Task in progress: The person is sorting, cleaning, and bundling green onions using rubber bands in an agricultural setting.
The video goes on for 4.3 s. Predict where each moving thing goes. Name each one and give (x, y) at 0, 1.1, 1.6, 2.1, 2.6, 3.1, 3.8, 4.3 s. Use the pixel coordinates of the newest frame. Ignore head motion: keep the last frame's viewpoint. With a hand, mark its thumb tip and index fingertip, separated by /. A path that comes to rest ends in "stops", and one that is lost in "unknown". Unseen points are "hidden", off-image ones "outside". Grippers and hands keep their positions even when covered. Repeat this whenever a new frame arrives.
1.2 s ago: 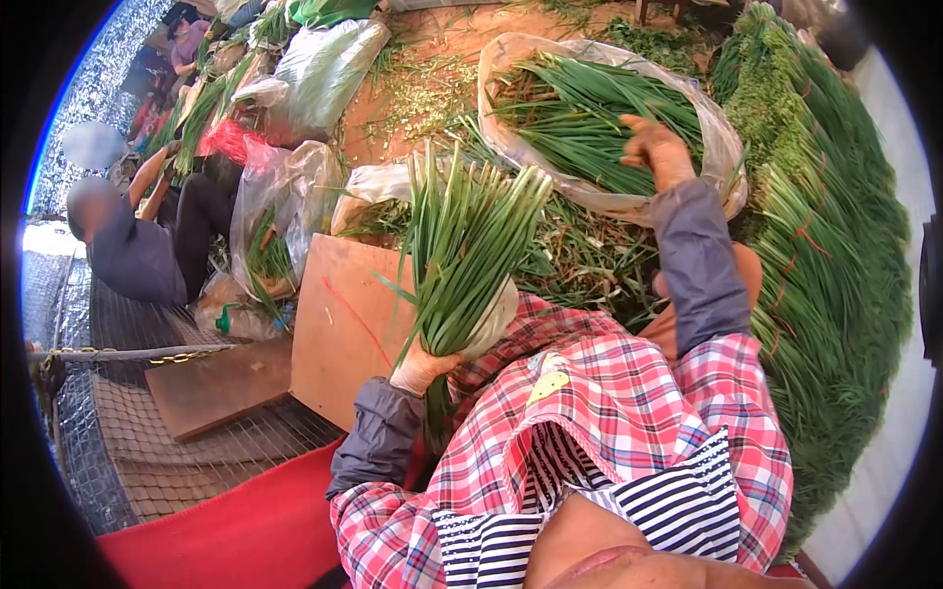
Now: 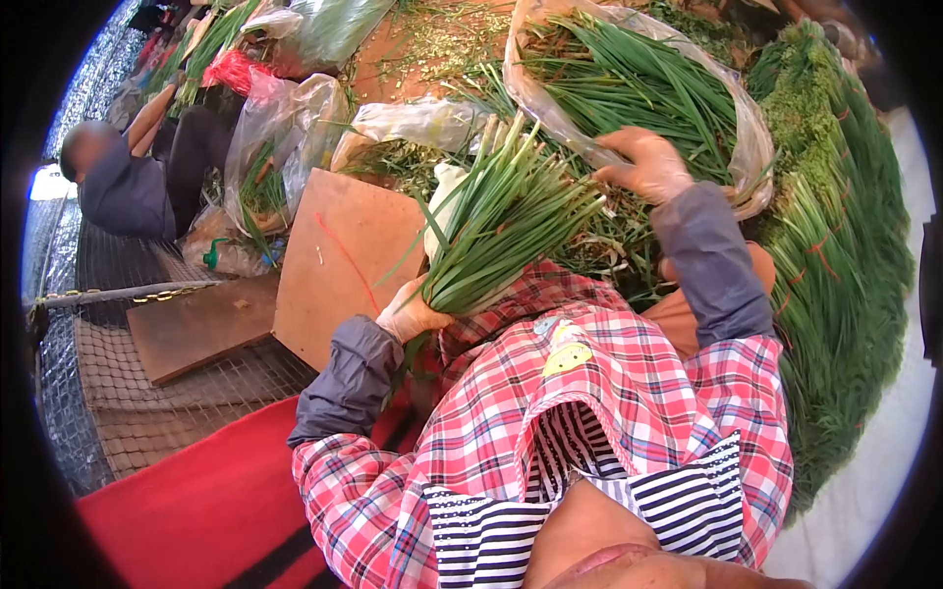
bunch of green onions: (494, 236) (507, 232) (511, 233) (510, 235) (512, 226) (509, 235) (504, 230) (504, 243)
left hand: (456, 319)/(458, 282) (462, 316)/(472, 270) (457, 318)/(464, 273) (461, 314)/(457, 278) (465, 316)/(467, 276) (456, 322)/(446, 284) (449, 304)/(434, 271) (452, 309)/(439, 275)
right hand: (599, 178)/(603, 144) (640, 174)/(650, 135) (660, 126)/(656, 124) (551, 193)/(568, 180) (568, 142)/(564, 143) (670, 204)/(674, 197) (540, 192)/(529, 131) (555, 211)/(546, 177)

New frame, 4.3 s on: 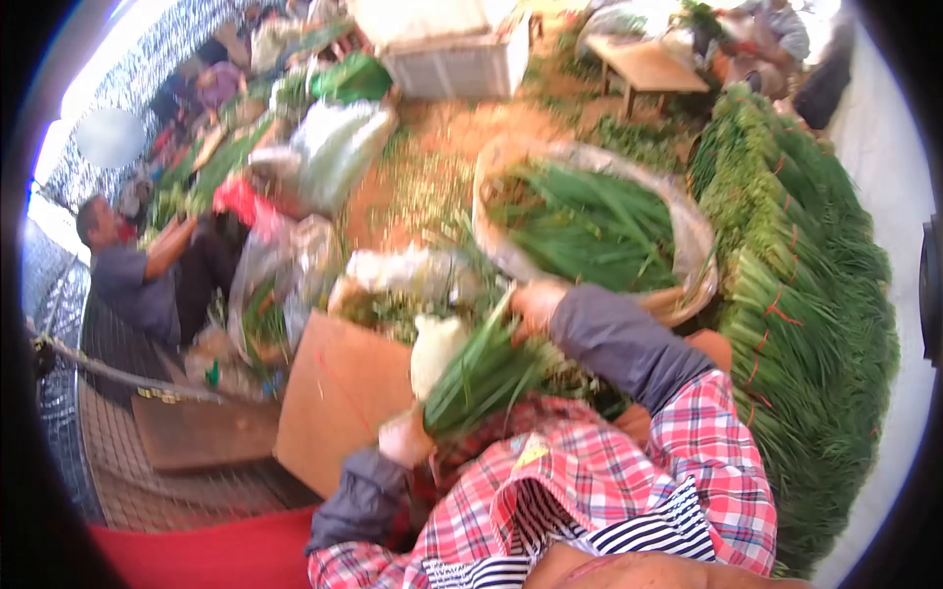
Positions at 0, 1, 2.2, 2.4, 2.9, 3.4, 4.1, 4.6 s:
bunch of green onions: (479, 375) (462, 385) (471, 356) (470, 358) (477, 370) (477, 379) (485, 394) (474, 405)
left hand: (440, 433)/(428, 405) (411, 420)/(407, 406) (440, 422)/(422, 397) (440, 424)/(421, 398) (435, 423)/(424, 394) (438, 422)/(427, 401) (444, 431)/(425, 398) (431, 436)/(413, 400)
right hand: (517, 345)/(509, 318) (528, 361)/(526, 352) (513, 274)/(511, 259) (494, 294)/(496, 269) (514, 315)/(509, 299) (526, 333)/(525, 317) (533, 323)/(523, 302) (649, 348)/(651, 336)

